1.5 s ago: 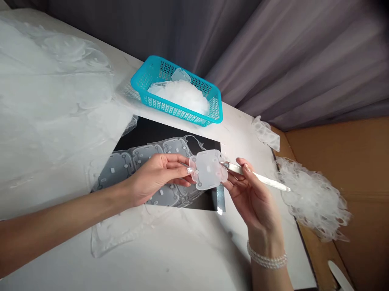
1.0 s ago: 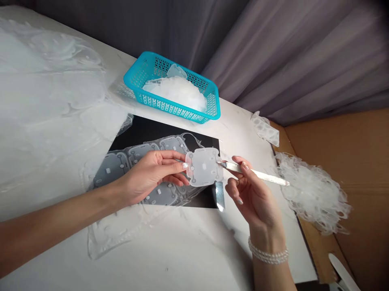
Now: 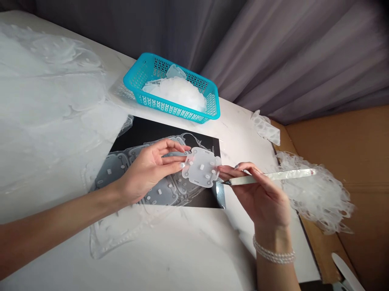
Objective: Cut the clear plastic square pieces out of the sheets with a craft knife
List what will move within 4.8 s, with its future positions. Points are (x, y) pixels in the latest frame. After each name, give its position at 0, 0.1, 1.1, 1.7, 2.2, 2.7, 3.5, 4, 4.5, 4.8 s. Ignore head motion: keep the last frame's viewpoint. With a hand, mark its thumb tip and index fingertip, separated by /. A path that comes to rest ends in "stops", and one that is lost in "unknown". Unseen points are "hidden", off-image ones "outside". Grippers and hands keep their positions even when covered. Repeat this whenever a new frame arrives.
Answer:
white-handled craft knife: (269, 177) (270, 178) (255, 145) (192, 161) (182, 166) (171, 189) (278, 163) (253, 244) (205, 189) (195, 195)
clear plastic sheet of molded squares: (143, 192) (143, 192) (145, 187) (138, 190) (139, 191) (143, 191) (148, 195) (134, 194) stops
clear plastic square piece: (174, 148) (174, 148) (174, 148) (174, 148) (174, 148) (174, 148) (238, 152) (164, 178) (159, 169) (156, 170)
left hand: (188, 164)/(184, 152) (188, 163)/(184, 152) (167, 174)/(177, 167) (157, 185)/(164, 160) (155, 189)/(159, 164) (152, 185)/(156, 162) (156, 186)/(164, 159) (156, 154)/(173, 165) (159, 167)/(160, 176) (158, 168)/(153, 183)
right hand: (252, 168)/(240, 170) (250, 170)/(237, 172) (244, 128)/(217, 133) (166, 154)/(161, 151) (160, 157)/(153, 156) (161, 166)/(153, 154) (257, 153)/(254, 151) (184, 180)/(171, 187) (162, 161)/(188, 165) (160, 163)/(186, 171)

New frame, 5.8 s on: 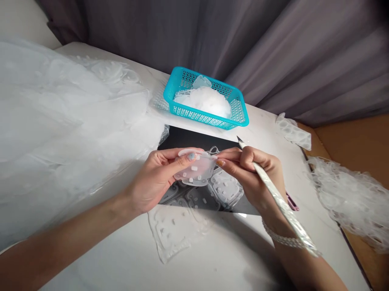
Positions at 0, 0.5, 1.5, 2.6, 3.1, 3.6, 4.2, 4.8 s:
white-handled craft knife: (278, 198) (279, 197) (262, 183) (265, 184) (282, 184) (283, 182) (253, 101) (255, 167)
clear plastic square piece: (195, 167) (203, 153) (194, 163) (204, 155) (204, 157) (208, 156) hidden hidden
left hand: (198, 153)/(204, 152) (186, 144)/(191, 141) (195, 162)/(201, 148) (188, 155)/(196, 149) (183, 159)/(198, 155) (184, 159)/(198, 155) (185, 166)/(202, 164) (199, 199)/(210, 180)
right hand: (219, 161)/(251, 175) (225, 158)/(256, 175) (212, 162)/(240, 168) (223, 155)/(243, 163) (235, 152)/(253, 164) (237, 150)/(253, 162) (245, 88)/(256, 99) (233, 160)/(244, 164)

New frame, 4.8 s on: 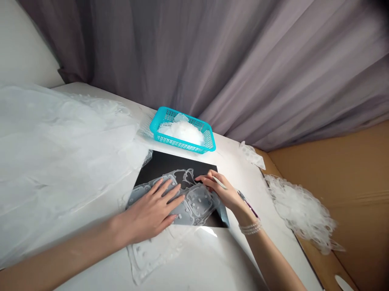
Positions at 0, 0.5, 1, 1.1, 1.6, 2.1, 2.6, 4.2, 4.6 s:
white-handled craft knife: (219, 182) (216, 186) (213, 165) (222, 172) (219, 195) (216, 202) (207, 223) (250, 205) (252, 213)
clear plastic sheet of molded squares: (170, 212) (171, 211) (175, 191) (175, 192) (169, 192) stops
clear plastic square piece: (199, 200) (201, 202) (194, 183) (196, 184) (194, 181) (194, 181) (194, 181) (194, 199) (196, 200)
left hand: (176, 215)/(186, 196) (174, 212)/(187, 194) (175, 191)/(186, 171) (176, 195)/(189, 176) (180, 208)/(191, 194) (180, 209)/(190, 194) (179, 206)/(186, 195) (206, 197)/(208, 198) (207, 199)/(207, 201)
right hand: (203, 177)/(212, 181) (200, 187)/(209, 188) (210, 160)/(213, 162) (218, 160)/(216, 164) (196, 189)/(193, 189) (196, 191)/(191, 194) (193, 199)/(185, 192) (222, 181)/(227, 192) (212, 196)/(231, 197)

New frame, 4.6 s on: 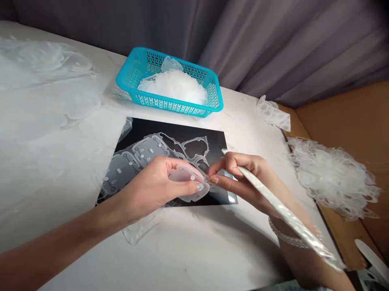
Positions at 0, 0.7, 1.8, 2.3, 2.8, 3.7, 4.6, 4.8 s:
white-handled craft knife: (280, 207) (247, 211) (299, 205) (340, 186) (348, 181) (246, 149) (236, 193) (232, 197)
clear plastic sheet of molded squares: (155, 171) (155, 171) (155, 171) (155, 171) (155, 171) (174, 175) (171, 168) (170, 169)
clear plastic square piece: (190, 181) (188, 190) (195, 189) hidden hidden hidden hidden hidden
clear plastic square piece: hidden hidden hidden (173, 181) (173, 181) (192, 172) (188, 170) (188, 170)
left hand: (204, 181)/(205, 183) (202, 186)/(202, 195) (212, 175)/(217, 171) unknown
right hand: (211, 178)/(241, 178) (214, 174)/(231, 184) (230, 178)/(288, 214) (316, 149)/(330, 167) (350, 167)/(352, 176) (238, 137)/(250, 142) (195, 185)/(184, 183) (192, 187)/(181, 184)

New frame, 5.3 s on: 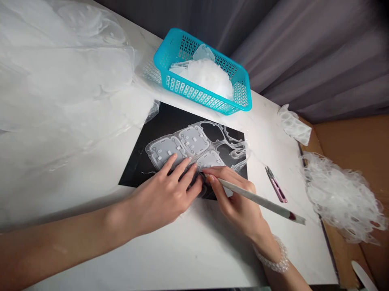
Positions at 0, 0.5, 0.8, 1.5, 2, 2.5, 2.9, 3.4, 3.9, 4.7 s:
white-handled craft knife: (255, 198) (253, 227) (227, 230) (266, 197) (305, 167) (315, 165) (336, 162) (299, 155) (387, 214) (367, 207)
clear plastic sheet of molded squares: (193, 160) (194, 161) (192, 160) (193, 159) (193, 162) (192, 161) (187, 155) stops
clear plastic square piece: (210, 162) (210, 162) (210, 162) (213, 159) (250, 157) (248, 161) (245, 167) (229, 165) (219, 170) (217, 167)
left hand: (190, 193)/(201, 177) (189, 193)/(200, 178) (189, 195)/(197, 179) (185, 194)/(201, 176) (186, 195)/(203, 177) (190, 191)/(202, 180) (222, 182)/(232, 178) (205, 172)/(216, 182) (192, 158)/(206, 150) (191, 163)/(196, 122)
right hand: (211, 177)/(201, 174) (216, 192)/(204, 184) (207, 189)/(198, 176) (230, 170)/(219, 161) (282, 156)/(277, 151) unknown

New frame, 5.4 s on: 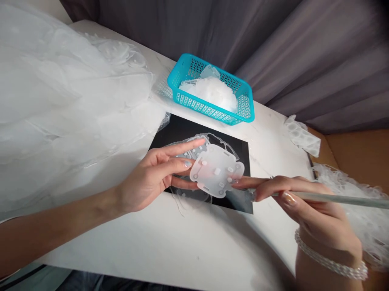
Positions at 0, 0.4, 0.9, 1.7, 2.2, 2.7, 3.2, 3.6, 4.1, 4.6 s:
white-handled craft knife: (328, 199) (345, 201) (362, 206) (265, 121) (255, 139) (237, 163) (226, 168) (215, 195) (210, 198) (216, 196)
clear plastic sheet of molded squares: (188, 162) (188, 162) (188, 162) (196, 170) (202, 171) (201, 176) (197, 173) stops
left hand: (192, 161)/(206, 139) (198, 168)/(206, 148) (200, 168)/(207, 155) (183, 155)/(195, 151) (189, 176)/(197, 160) (189, 182)/(192, 162) stops
right hand: (273, 194)/(254, 202) (274, 195)/(256, 204) (277, 197)/(257, 204) (257, 128)/(247, 136) (249, 147)/(252, 153) (206, 155)/(198, 153) (196, 159)/(188, 157) (198, 172)/(186, 164) (194, 170)/(182, 159) (194, 168)/(185, 157)

